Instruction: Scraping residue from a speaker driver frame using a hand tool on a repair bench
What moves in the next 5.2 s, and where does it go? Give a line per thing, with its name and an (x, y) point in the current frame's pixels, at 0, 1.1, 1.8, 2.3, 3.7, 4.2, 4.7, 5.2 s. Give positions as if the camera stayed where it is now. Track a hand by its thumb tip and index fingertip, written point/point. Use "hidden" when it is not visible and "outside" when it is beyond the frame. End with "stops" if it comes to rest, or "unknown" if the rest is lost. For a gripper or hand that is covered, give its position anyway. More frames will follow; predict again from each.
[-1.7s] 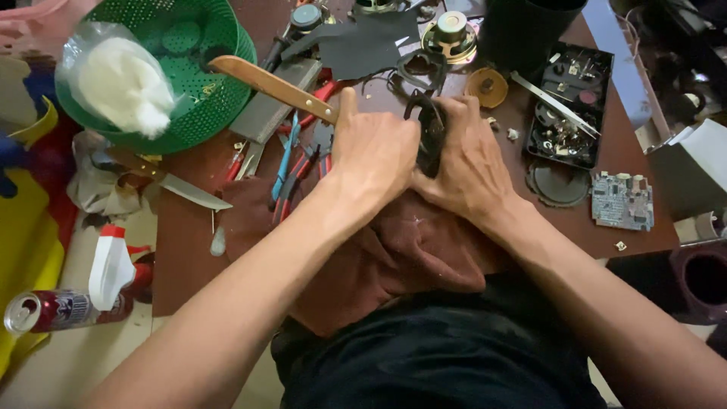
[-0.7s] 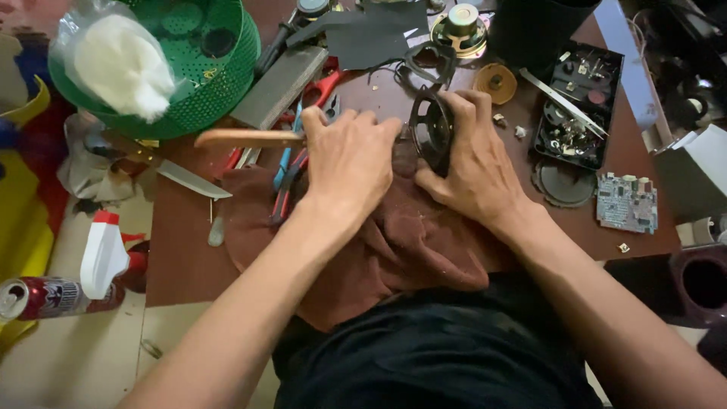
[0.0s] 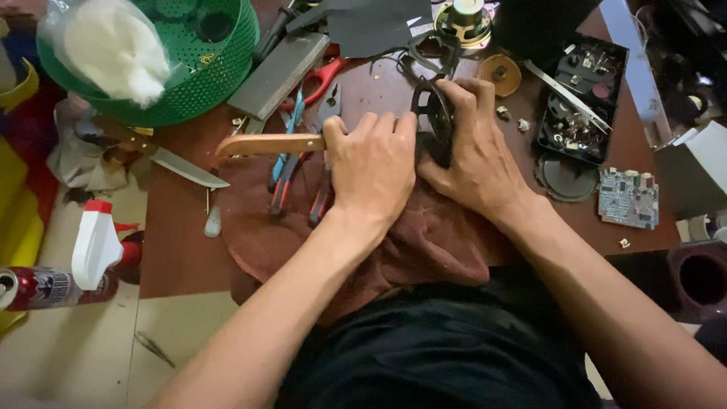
knife with long light wooden handle: (309, 142) (307, 106) (330, 50) (340, 42) (367, 37) (342, 50) (320, 64) (315, 69)
black speaker driver frame: (436, 123) (445, 114) (447, 117) (449, 119) (451, 117) (451, 119) (447, 116) (446, 116)
left hand: (400, 137)/(408, 135) (397, 120)/(406, 120) (414, 106)/(411, 120) (410, 111)/(413, 125) (438, 116)/(411, 134) (405, 119)/(410, 133) (402, 118)/(399, 129) (427, 113)/(402, 118)
right hand: (424, 157)/(436, 79) (420, 154)/(457, 88) stops

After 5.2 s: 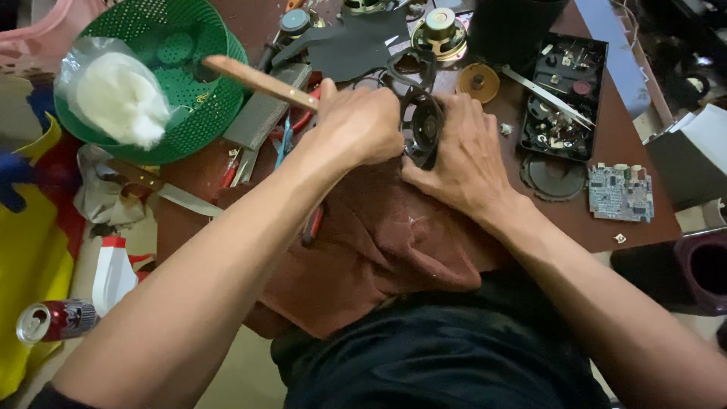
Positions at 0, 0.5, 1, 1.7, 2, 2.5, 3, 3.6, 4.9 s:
knife with long light wooden handle: (295, 97) (301, 98) (335, 67) (325, 58) (340, 58) (304, 74) (373, 214) (496, 138) (317, 82)
left hand: (405, 126)/(384, 132) (391, 133)/(385, 152) (413, 132)/(402, 155) (390, 135)/(389, 146) (401, 136)/(399, 145) (376, 140)/(394, 148) (366, 127)/(382, 116) (401, 138)/(399, 123) (386, 121)/(385, 125)
right hand: (404, 165)/(432, 101) (409, 162)/(431, 100) (401, 164)/(433, 104) (407, 163)/(433, 103) (409, 167)/(433, 100) (407, 163)/(434, 101) (416, 152)/(440, 89) (405, 145)/(435, 88) (406, 166)/(429, 101)

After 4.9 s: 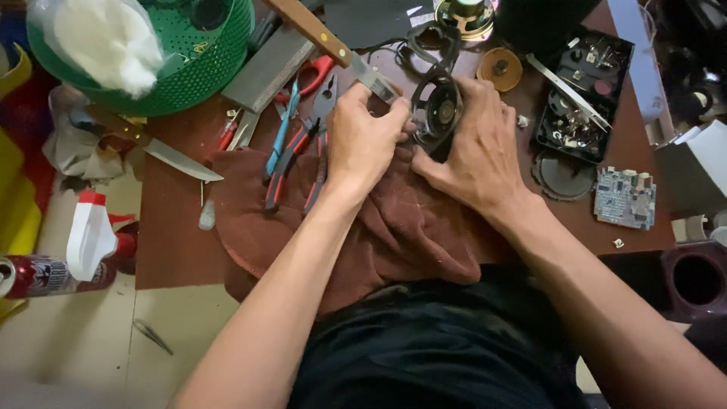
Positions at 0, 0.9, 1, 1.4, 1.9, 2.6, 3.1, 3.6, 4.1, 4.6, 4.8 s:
knife with long light wooden handle: (334, 47) (374, 57) (389, 57) (357, 50) (371, 54) (349, 153) (368, 208) (298, 98) (301, 90) (315, 85) (312, 79)
black speaker driver frame: (438, 109) (440, 110) (440, 110) (439, 109) (440, 110) (440, 125) (427, 127) (436, 116) stops
left hand: (404, 100)/(402, 103) (412, 107)/(409, 109) (415, 110)/(413, 108) (409, 102)/(404, 116) (413, 109)/(415, 104) (373, 129)/(411, 115) (391, 125)/(392, 114) (396, 133)/(407, 133) (394, 132)/(393, 147) (409, 141)/(411, 137) (406, 127)/(405, 130)
right hand: (417, 150)/(453, 83) (417, 149)/(453, 85) (414, 145)/(453, 85) (417, 150)/(454, 86) (412, 147)/(452, 87) (425, 157)/(451, 86) (428, 160)/(434, 92) (433, 161)/(458, 76) (430, 153)/(462, 74) (429, 149)/(461, 70) (426, 145)/(460, 70)

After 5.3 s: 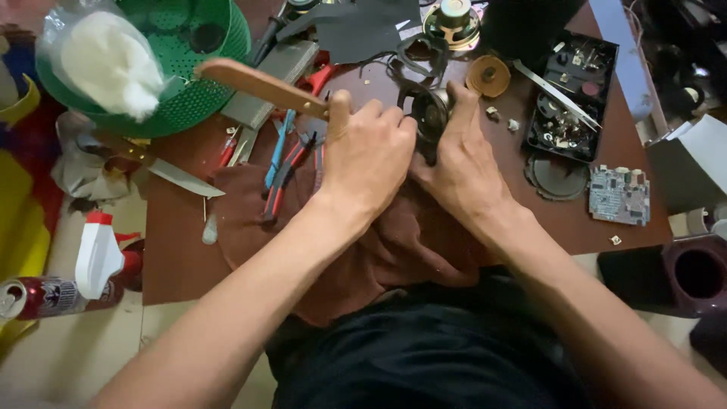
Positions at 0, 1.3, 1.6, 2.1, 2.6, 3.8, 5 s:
knife with long light wooden handle: (304, 103) (319, 75) (335, 61) (327, 59) (329, 54) (318, 61) (312, 83)
left hand: (401, 133)/(402, 136) (403, 128)/(399, 141) (410, 131)/(407, 145) (405, 126)/(402, 140) (405, 128)/(404, 138) (403, 126)/(396, 149) (400, 142)/(404, 151)

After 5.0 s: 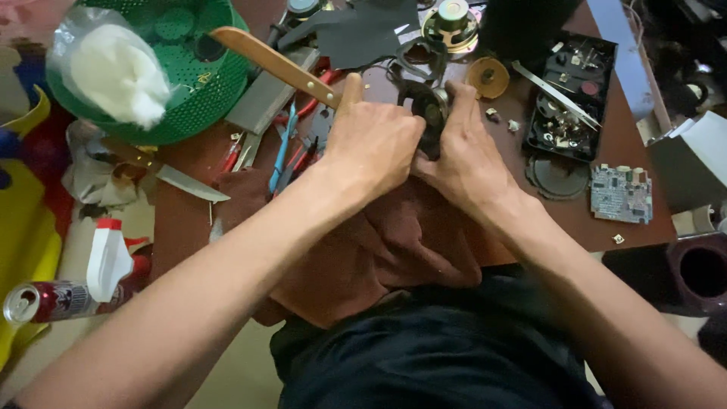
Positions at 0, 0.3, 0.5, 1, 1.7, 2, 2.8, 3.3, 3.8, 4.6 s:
knife with long light wooden handle: (310, 85) (304, 86) (305, 86) (297, 118) (279, 129) (286, 174) (282, 167) (288, 152) (286, 152) (294, 145)
black speaker driver frame: (427, 116) (426, 115) (426, 115) (424, 115) (424, 123) (422, 130) (422, 126) (425, 126) stops
left hand: (398, 141)/(402, 150) (393, 136)/(396, 149) (391, 138)/(396, 152) (402, 142)/(394, 144) (385, 141)/(378, 144) (375, 162)/(387, 155) (374, 148)/(381, 143) (384, 146)/(390, 144) (390, 137)/(384, 145) (389, 130)/(390, 140)
right hand: (407, 158)/(447, 85) (409, 156)/(446, 89) (407, 157)/(445, 87) (412, 157)/(446, 87) (416, 160)/(446, 89) (415, 180)/(425, 80) (403, 168)/(428, 100) (405, 172)/(432, 99) (408, 165)/(431, 101) (407, 164)/(445, 107)

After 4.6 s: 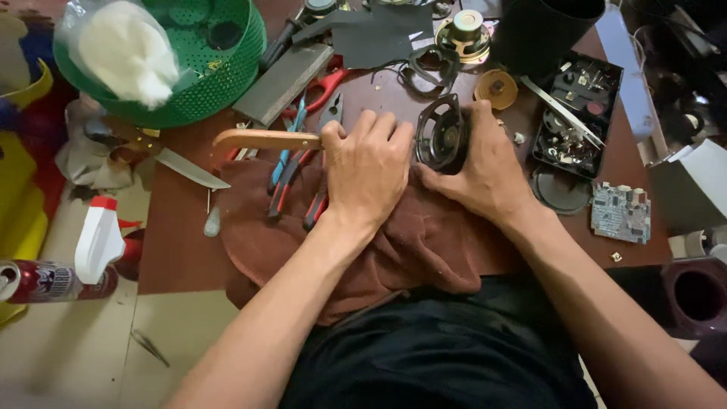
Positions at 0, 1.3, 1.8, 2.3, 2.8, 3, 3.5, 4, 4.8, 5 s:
knife with long light wooden handle: (304, 141) (306, 133) (306, 129) (303, 135) (307, 137) (310, 135) (327, 137) (327, 136) (306, 143) (303, 145)
black speaker driver frame: (441, 134) (441, 131) (443, 131) (441, 131) (445, 125) (444, 123) (445, 126) (445, 123) (466, 116) (447, 123)
left hand: (401, 134)/(401, 144) (409, 147)/(406, 147) (408, 146)/(409, 149) (412, 146)/(405, 144) (401, 157)/(409, 140) (399, 156)/(409, 142) (405, 162)/(410, 150) (405, 154)/(412, 144) (406, 125)/(394, 142) (405, 127)/(392, 140)
right hand: (415, 169)/(458, 115) (419, 169)/(459, 111) (419, 168)/(459, 113) (418, 170)/(455, 111) (431, 148)/(427, 135) (430, 147)/(440, 146) (433, 146)/(450, 150) (433, 146)/(443, 144) (437, 140)/(496, 78) (423, 152)/(479, 78)

